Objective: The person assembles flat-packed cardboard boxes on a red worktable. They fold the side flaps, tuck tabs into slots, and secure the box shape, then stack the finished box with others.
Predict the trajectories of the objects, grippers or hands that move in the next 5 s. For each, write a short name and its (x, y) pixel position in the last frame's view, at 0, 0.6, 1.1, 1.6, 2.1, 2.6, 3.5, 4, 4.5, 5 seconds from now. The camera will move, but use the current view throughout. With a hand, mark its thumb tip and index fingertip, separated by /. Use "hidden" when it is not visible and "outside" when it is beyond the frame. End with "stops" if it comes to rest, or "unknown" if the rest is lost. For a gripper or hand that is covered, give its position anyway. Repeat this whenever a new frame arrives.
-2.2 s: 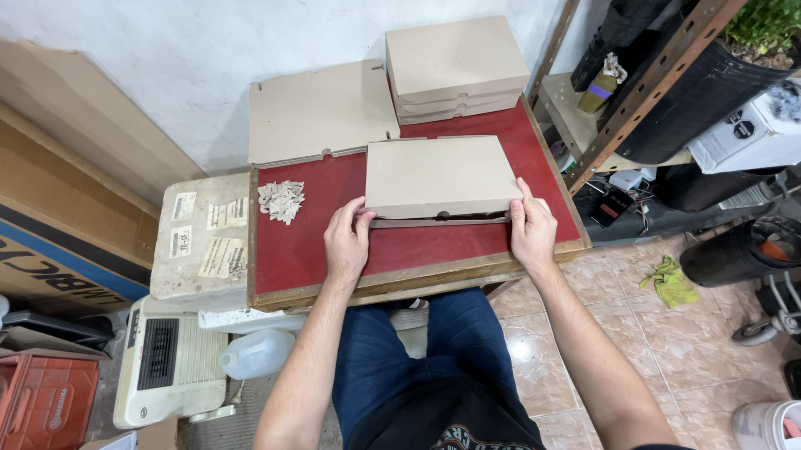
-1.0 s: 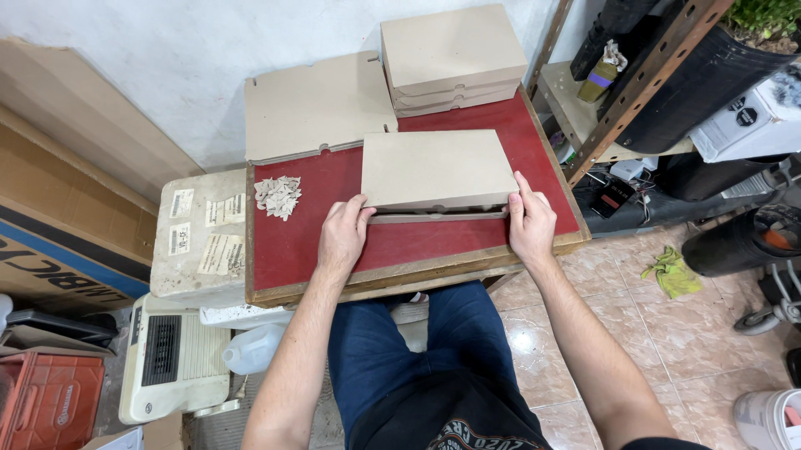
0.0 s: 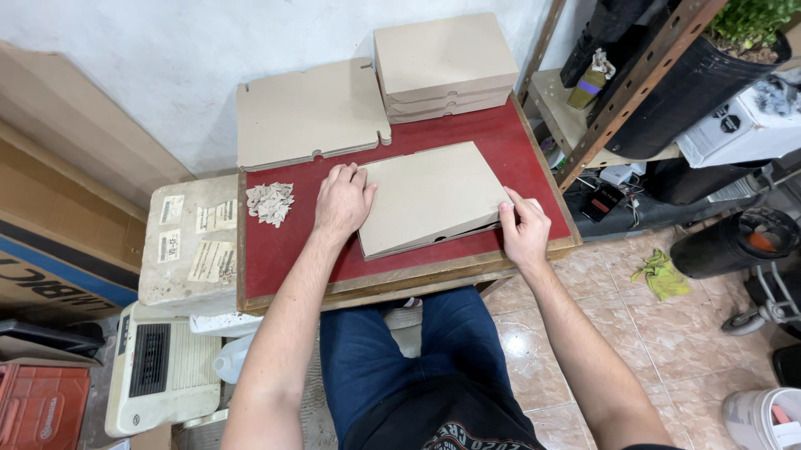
folded brown cardboard box: (429, 198) (410, 196) (406, 191) (404, 190) (410, 184) (410, 184) (402, 193) (413, 194) (405, 196) (405, 196)
left hand: (374, 186)/(363, 172) (485, 221)/(501, 201) (482, 218)/(487, 214) (479, 217)/(490, 214) (481, 212)/(488, 208) (486, 214)/(493, 204) (474, 238)/(485, 191) (408, 194)/(392, 165) (401, 199)/(385, 170) (371, 190)/(331, 178)
right hand: (504, 202)/(504, 187) (492, 215)/(504, 204) (486, 222)/(487, 217) (486, 226)/(486, 221) (490, 225)/(486, 218) (488, 225)/(484, 218) (490, 222)/(489, 210) (453, 200)/(453, 186) (405, 197)/(406, 166) (438, 177)/(462, 153)

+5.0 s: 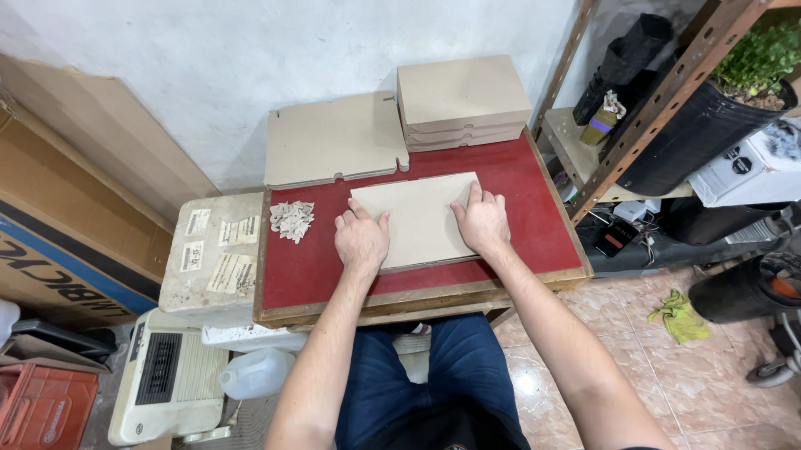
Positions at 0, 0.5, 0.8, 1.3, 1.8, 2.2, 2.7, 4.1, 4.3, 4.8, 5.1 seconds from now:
folded brown cardboard box: (419, 222) (422, 189) (424, 191) (415, 215) (412, 214) (418, 219) (456, 160) (468, 78) (473, 72) stops
left hand: (387, 215)/(350, 202) (367, 193)/(326, 165) (340, 192)/(342, 187) (401, 217)/(391, 196) (404, 223)/(378, 195) (391, 288)/(363, 220) (421, 214)/(379, 168) (413, 132)/(406, 126) (414, 135)/(408, 133) (406, 188)/(400, 190) (388, 216)/(382, 218)
right hand: (452, 206)/(476, 184) (482, 170)/(521, 138) (516, 164)/(497, 164) (433, 212)/(436, 189) (423, 216)/(441, 184) (465, 271)/(471, 203) (493, 206)/(530, 146) (524, 114)/(531, 108) (512, 124)/(529, 121) (444, 153)/(446, 145) (418, 156)/(423, 149)

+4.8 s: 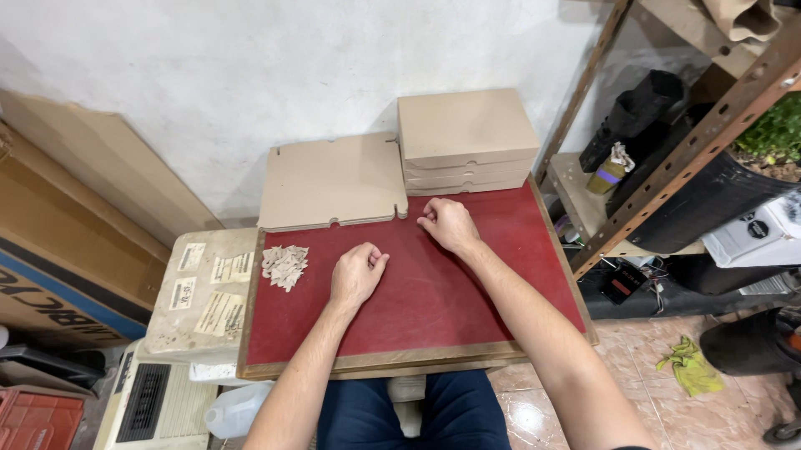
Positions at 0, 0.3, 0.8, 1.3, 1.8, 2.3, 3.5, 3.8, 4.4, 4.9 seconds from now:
flat die-cut cardboard box blank: (333, 179) (333, 179) (333, 179) (309, 202) (313, 202) (310, 204) (295, 202) (289, 199) (388, 302) (397, 324)
left hand: (384, 260)/(378, 261) (363, 291)/(357, 294) (355, 300)/(349, 304) (355, 303)/(349, 306) (354, 302)/(349, 306) (354, 303)/(348, 306) (350, 301)/(344, 304) (343, 291)/(337, 298) (387, 282)/(370, 255) (398, 296)/(377, 271)
right hand: (423, 222)/(426, 214) (396, 224)/(402, 217) (389, 226)/(392, 223) (387, 222)/(391, 220) (387, 232)/(393, 227) (387, 227)/(391, 226) (358, 222)/(364, 212) (370, 232)/(376, 215) (477, 314)/(472, 298) (434, 283)/(439, 276)

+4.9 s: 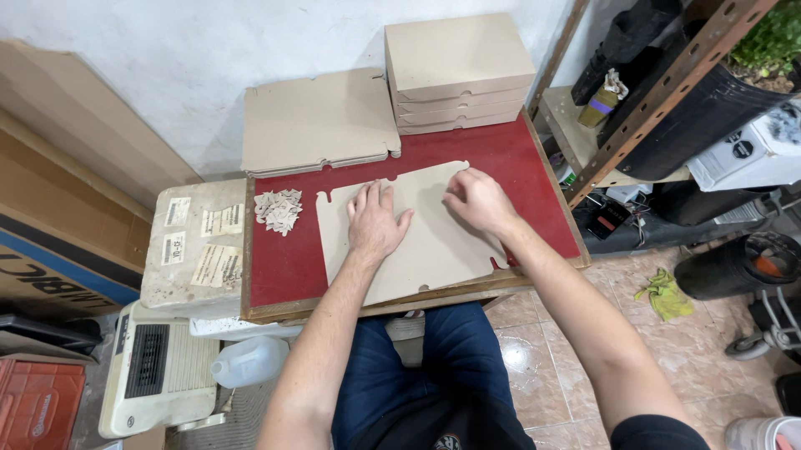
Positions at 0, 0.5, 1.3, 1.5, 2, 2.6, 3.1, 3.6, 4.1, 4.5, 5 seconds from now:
flat die-cut cardboard box blank: (411, 238) (410, 242) (411, 245) (411, 244) (419, 240) (413, 270) (438, 268) (430, 267) (434, 267) stops
left hand: (410, 212)/(389, 189) (404, 200)/(385, 177) (392, 202)/(393, 199) (384, 212)/(382, 195) (384, 214)/(370, 194) (382, 190)/(362, 192) (370, 186)/(362, 190) (373, 205)/(372, 195) (400, 195)/(391, 180) (399, 196)/(399, 185) (397, 211)/(399, 201)
right hand: (446, 199)/(452, 192) (417, 200)/(414, 175) (419, 195)/(420, 192) (420, 194)/(417, 191) (478, 190)/(476, 179) (413, 190)/(408, 188) (377, 226)/(376, 223) (410, 197)/(408, 181) (416, 199)/(412, 181) (417, 195)/(410, 186) (419, 198)/(415, 196)

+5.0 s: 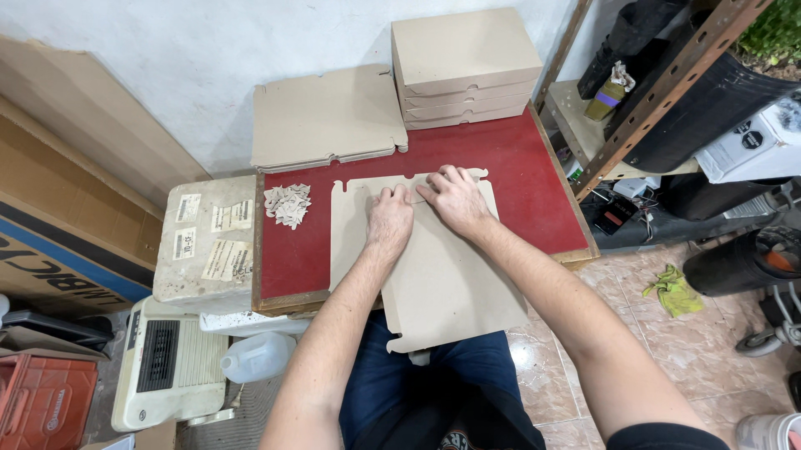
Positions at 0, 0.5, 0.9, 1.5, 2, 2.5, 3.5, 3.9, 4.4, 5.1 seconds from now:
flat die-cut cardboard box blank: (446, 265) (445, 264) (444, 261) (461, 239) (454, 244) (460, 240) stops
left hand: (404, 207)/(405, 197) (401, 206)/(404, 196) (398, 193)/(397, 195) (406, 196)/(393, 190) (393, 205)/(394, 198) (397, 214)/(398, 215) (397, 218)/(399, 209) (396, 218)/(399, 208) (397, 218)/(401, 208) (393, 208)/(392, 210)
right hand: (426, 194)/(422, 191) (467, 185)/(465, 181) (479, 176)/(484, 172) (454, 187)/(446, 171) (409, 206)/(411, 202) (432, 195)/(439, 192) (513, 185)/(505, 171) (520, 160)/(522, 164) (429, 170)/(436, 168) (403, 209)/(410, 206)

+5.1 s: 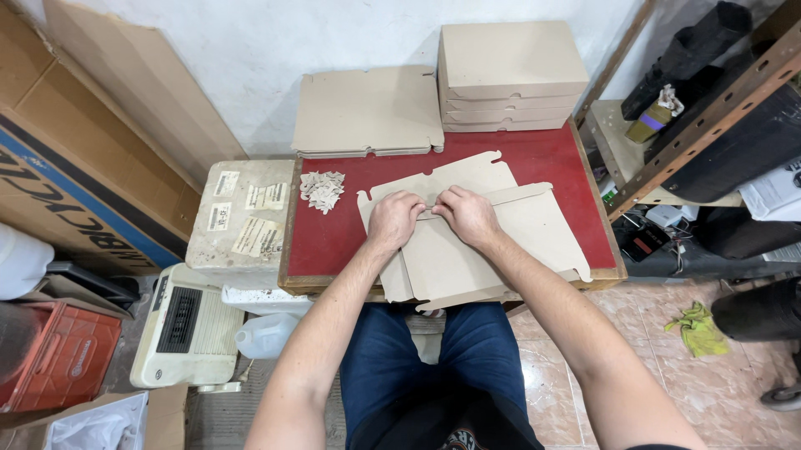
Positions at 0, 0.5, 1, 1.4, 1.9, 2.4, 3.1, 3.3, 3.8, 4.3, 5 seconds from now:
flat die-cut cardboard box blank: (489, 247) (491, 245) (493, 246) (492, 246) (491, 245) (490, 245) (496, 241) (490, 244) (452, 246) (450, 259) (449, 260)
flat die-cut cardboard box blank: (438, 188) (438, 188) (438, 188) (438, 188) (438, 188) (438, 188) (427, 190) (420, 196) (513, 211) stops
left hand: (423, 206)/(422, 208) (344, 188)/(338, 190) (402, 201)/(402, 186) (404, 197)/(405, 184) (374, 182)/(377, 177) (326, 180)/(331, 171) (401, 190)/(405, 185) (400, 186)/(404, 182) (406, 192)/(394, 170) (401, 202)/(396, 170) (394, 188)/(400, 179)
right hand: (433, 208)/(440, 206) (434, 211)/(444, 208) (434, 215)/(443, 209) (433, 214)/(442, 208) (433, 212)/(442, 208) (433, 213)/(443, 208) (450, 205)/(451, 204) (435, 216)/(440, 218) (395, 279)/(405, 279) (434, 198)/(431, 172) (429, 190)/(428, 166)

